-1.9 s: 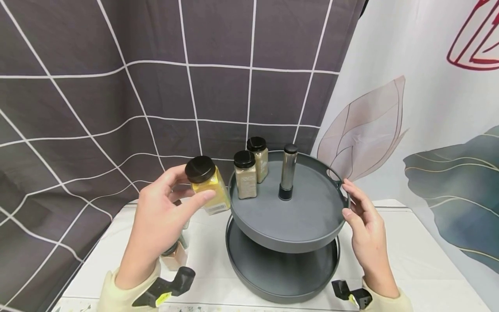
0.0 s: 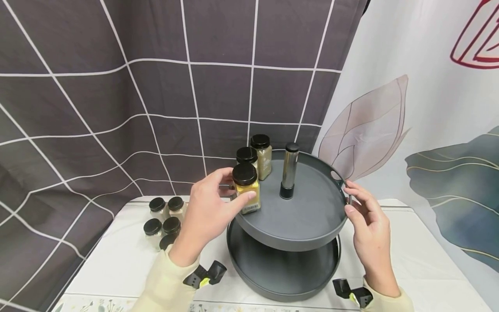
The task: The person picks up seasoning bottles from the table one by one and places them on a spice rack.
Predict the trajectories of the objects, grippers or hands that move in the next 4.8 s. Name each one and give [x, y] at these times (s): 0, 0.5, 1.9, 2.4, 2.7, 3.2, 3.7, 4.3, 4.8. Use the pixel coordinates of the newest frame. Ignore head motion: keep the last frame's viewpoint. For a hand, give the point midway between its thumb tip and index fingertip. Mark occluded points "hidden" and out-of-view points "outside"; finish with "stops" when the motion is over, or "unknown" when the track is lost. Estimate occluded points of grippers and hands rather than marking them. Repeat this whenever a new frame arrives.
left hand: [250, 185] [253, 186] [233, 184] [197, 190] [179, 197] [163, 208] [162, 223] [165, 236] [171, 246]

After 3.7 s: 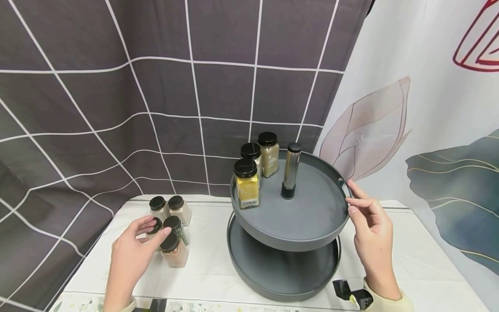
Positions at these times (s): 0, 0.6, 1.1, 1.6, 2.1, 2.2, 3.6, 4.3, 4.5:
left hand: [162, 222] [165, 235] [171, 245] [172, 248] [173, 250] [173, 250] [174, 254] [170, 247] [170, 244]

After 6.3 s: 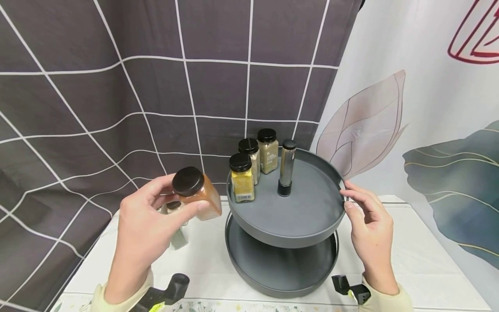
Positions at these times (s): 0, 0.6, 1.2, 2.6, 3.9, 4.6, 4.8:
orange-red spice jar with black lid: [197, 193] [229, 182] [251, 189] [257, 197] [249, 192] stops
left hand: [200, 192] [234, 181] [259, 187] [263, 195] [195, 206] [159, 213] [155, 214]

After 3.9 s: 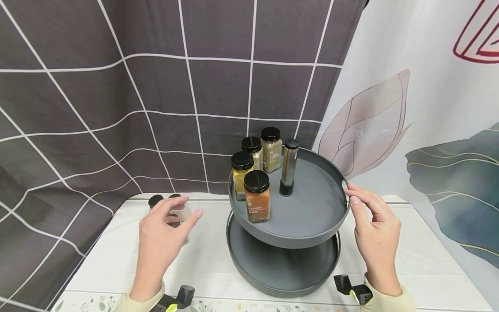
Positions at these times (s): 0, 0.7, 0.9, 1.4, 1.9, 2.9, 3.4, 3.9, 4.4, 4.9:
left hand: [197, 205] [161, 212] [157, 213] [150, 218] [148, 223] [154, 226] [155, 228] [156, 229] [154, 230] [150, 228]

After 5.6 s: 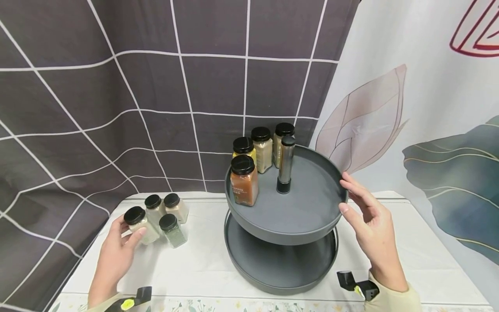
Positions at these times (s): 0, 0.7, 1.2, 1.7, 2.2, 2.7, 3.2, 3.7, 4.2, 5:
off-white spice jar with black lid: [142, 225] [135, 218] [144, 214] [150, 208] [167, 200] [189, 191] [221, 186] [244, 184] [259, 189] [269, 194]
left hand: [136, 221] [130, 214] [139, 210] [146, 204] [163, 196] [188, 187] [221, 185] [244, 183] [261, 185] [273, 191]

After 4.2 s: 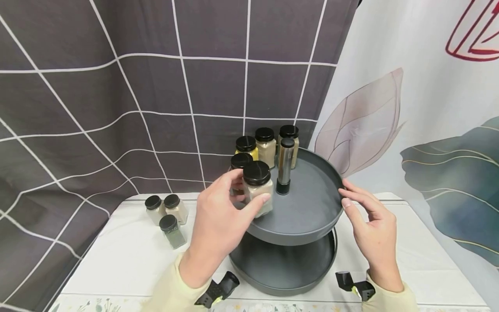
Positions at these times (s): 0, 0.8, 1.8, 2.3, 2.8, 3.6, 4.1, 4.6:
off-white spice jar with black lid: [259, 189] [268, 194] stops
left hand: [261, 185] [272, 191] [178, 191] [162, 201] [162, 208] [170, 222] [174, 229] [171, 230]

